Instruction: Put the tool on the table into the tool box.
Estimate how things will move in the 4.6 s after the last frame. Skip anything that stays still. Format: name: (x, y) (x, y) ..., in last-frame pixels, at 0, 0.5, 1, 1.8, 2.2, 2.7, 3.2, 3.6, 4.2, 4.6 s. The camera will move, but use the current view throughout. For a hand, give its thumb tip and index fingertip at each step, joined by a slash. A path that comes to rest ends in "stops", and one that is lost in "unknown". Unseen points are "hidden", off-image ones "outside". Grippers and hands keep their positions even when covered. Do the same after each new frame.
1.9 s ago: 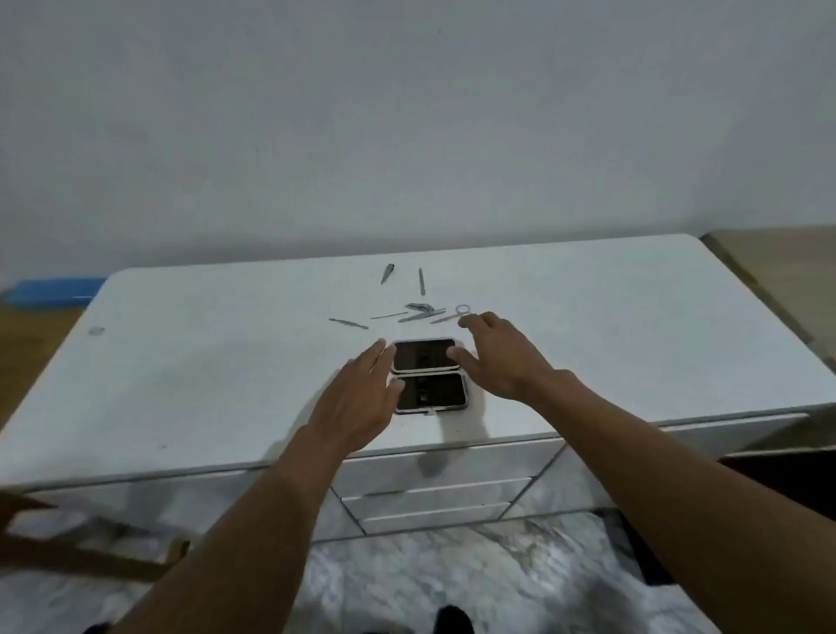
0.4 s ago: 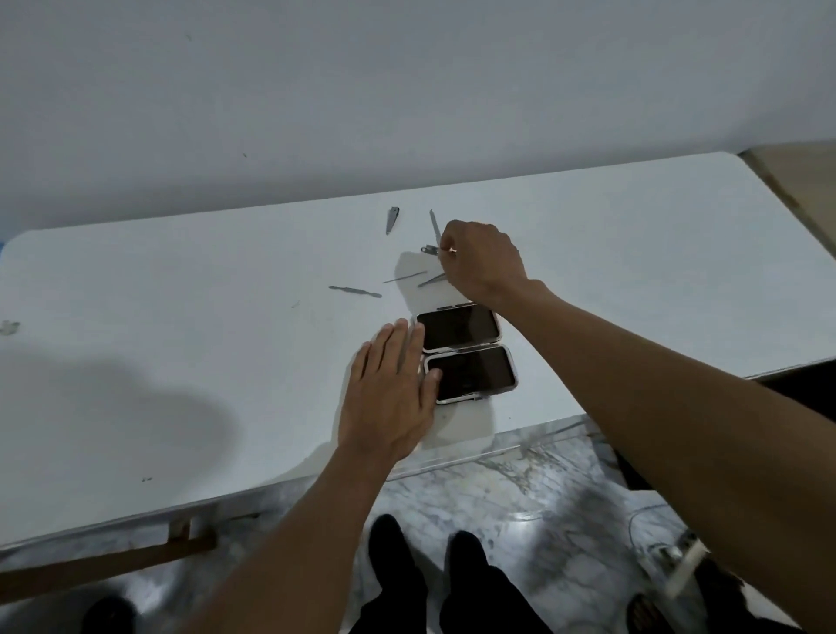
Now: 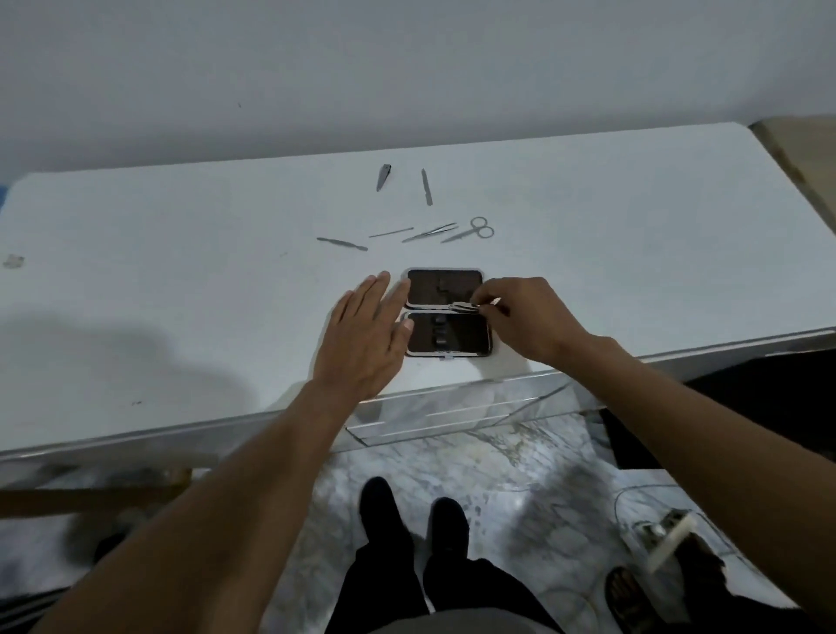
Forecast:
silver nail clipper: (466, 307) (471, 326) (468, 314) (450, 340) stops
slanted silver nail clipper: (383, 177) (383, 177) (383, 177) (383, 177) (383, 177) (383, 177) (383, 183) (382, 188) (457, 259) (478, 318)
right hand: (486, 305)/(474, 304) (490, 325)/(474, 321) (477, 310)/(473, 310) (468, 331)/(457, 332) (461, 334)/(459, 331) (456, 278)/(455, 278) (404, 190)/(384, 175) (409, 181)/(398, 182) (471, 267)/(462, 263) (486, 314)/(484, 307)

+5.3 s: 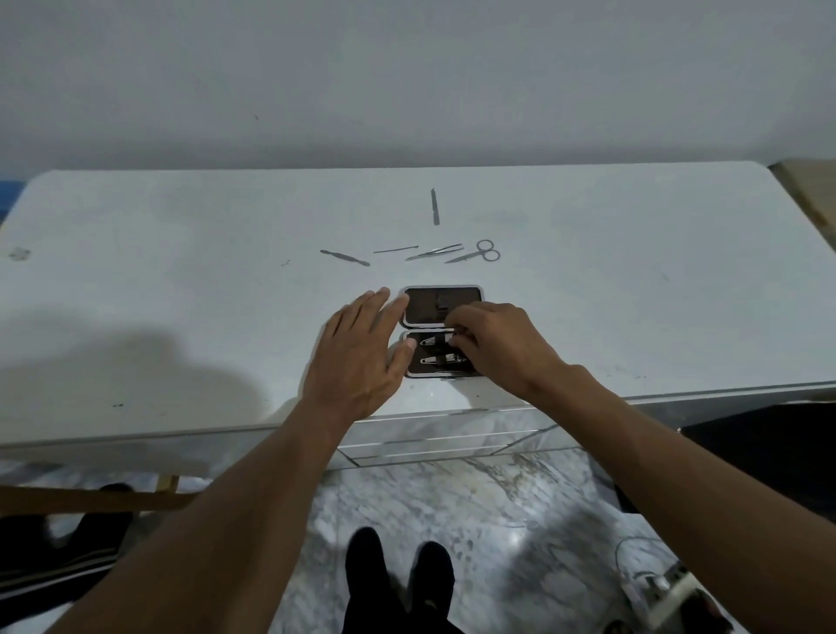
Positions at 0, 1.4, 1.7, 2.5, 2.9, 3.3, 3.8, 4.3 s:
small scissors: (475, 254) (482, 282) (486, 285) (482, 315) (473, 335) (491, 335) (473, 349) (451, 350)
right hand: (454, 333)/(448, 327) (492, 288)/(515, 288) (496, 283)/(496, 268) (482, 311)/(473, 311) (483, 354)/(475, 335) (513, 327)/(489, 326) (494, 345)/(472, 346) (474, 342)/(463, 347)

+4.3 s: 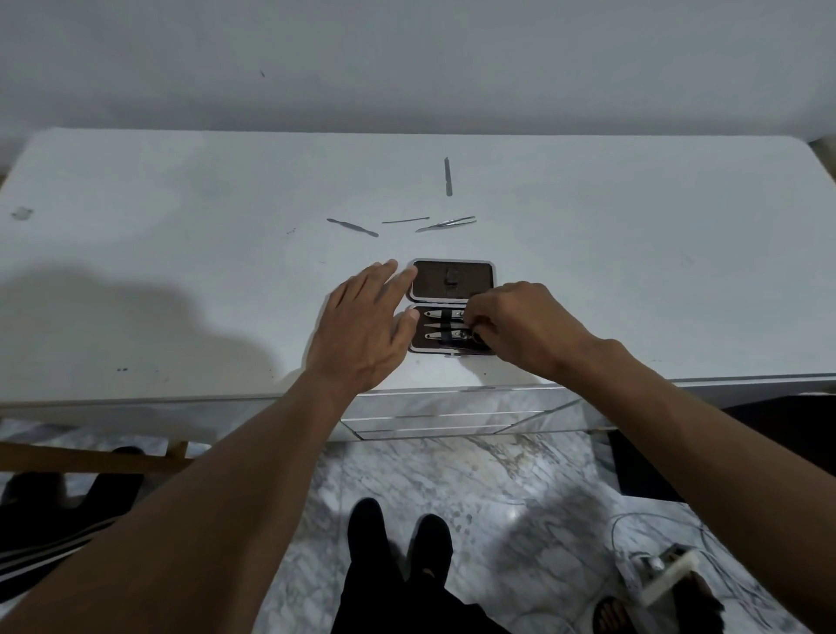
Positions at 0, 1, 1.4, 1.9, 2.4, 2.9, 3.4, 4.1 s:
metal tweezers: (447, 225) (447, 225) (447, 225) (447, 225) (442, 221) (484, 245) (494, 276) (453, 281)
right hand: (485, 319)/(473, 323) (480, 322)/(466, 322) (483, 315)/(474, 314) (477, 268)/(472, 264) (466, 219)/(458, 220) (484, 248)/(477, 243) (506, 274)/(500, 272) (475, 277)/(460, 276)

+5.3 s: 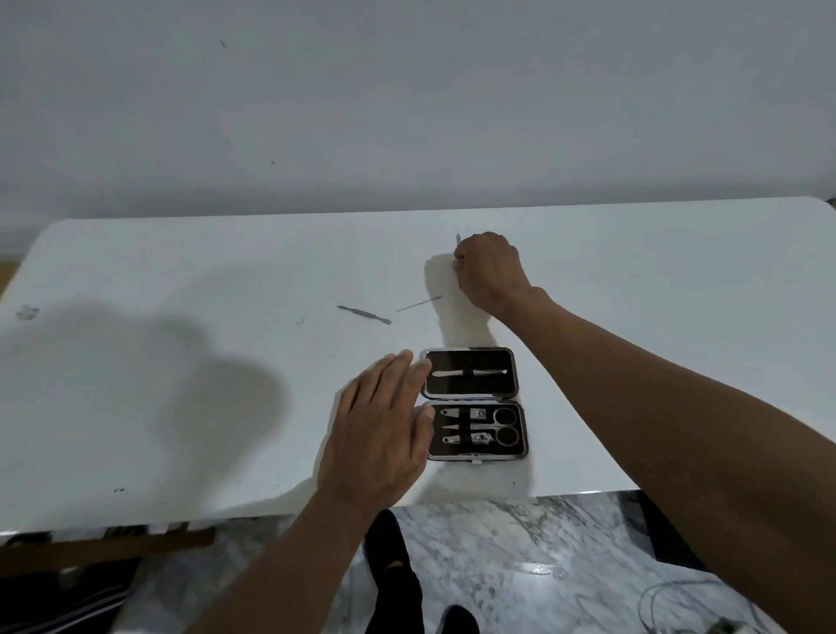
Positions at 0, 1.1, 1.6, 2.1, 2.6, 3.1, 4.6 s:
flat metal nail file: (460, 248) (454, 285) (459, 279) (459, 289) (458, 291) (474, 286) (498, 363)
right hand: (468, 261)/(470, 271) (485, 270)/(480, 265) (479, 277)/(483, 275) (478, 288)/(475, 275) (453, 297)/(468, 287) (483, 277)/(482, 265) (520, 356)/(529, 358)

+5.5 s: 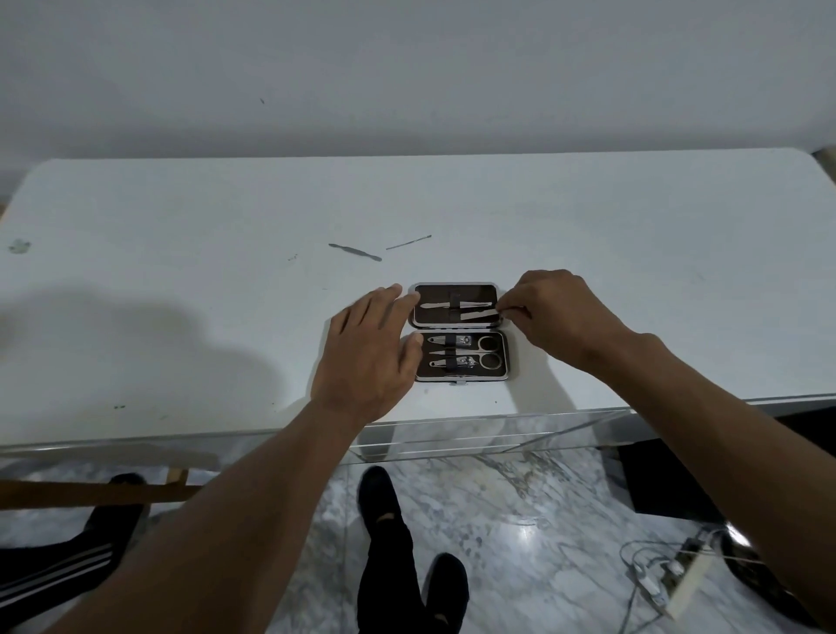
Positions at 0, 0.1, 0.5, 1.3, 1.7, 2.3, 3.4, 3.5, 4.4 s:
flat metal nail file: (482, 314) (482, 314) (475, 313) (450, 314) stops
metal cuticle pusher: (355, 251) (355, 251) (355, 251) (355, 251) (355, 251) (355, 251) (363, 221) (388, 208) (478, 276)
right hand: (513, 303)/(502, 315) (509, 304)/(501, 314) (511, 306)/(483, 308) (487, 307)/(468, 312) (481, 308)/(463, 311) (509, 269)/(495, 269) (378, 222)/(377, 223) (399, 210)/(387, 200) (495, 264)/(502, 262)

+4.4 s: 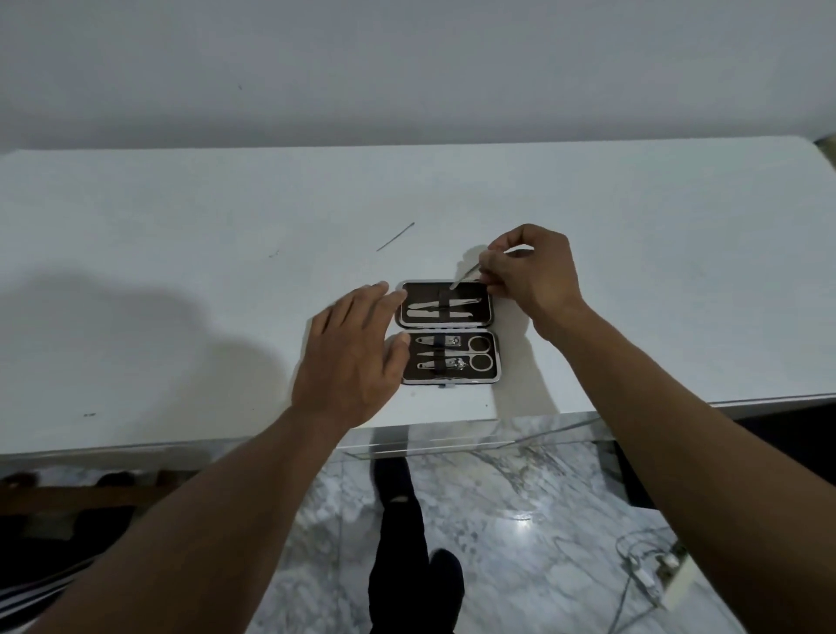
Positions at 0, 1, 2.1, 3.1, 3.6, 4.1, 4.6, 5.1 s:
metal cuticle pusher: (468, 273) (450, 289) (440, 290) stops
thin metal ear pick: (396, 237) (396, 237) (396, 237) (401, 239) (397, 238) (412, 220) (485, 282) (478, 295)
right hand: (486, 260)/(493, 258) (469, 274)/(466, 280) (445, 233)/(439, 222) (441, 228)/(427, 230) (426, 240)/(424, 216) (430, 239)/(437, 230) (510, 269)/(488, 278) (523, 282)/(495, 288)

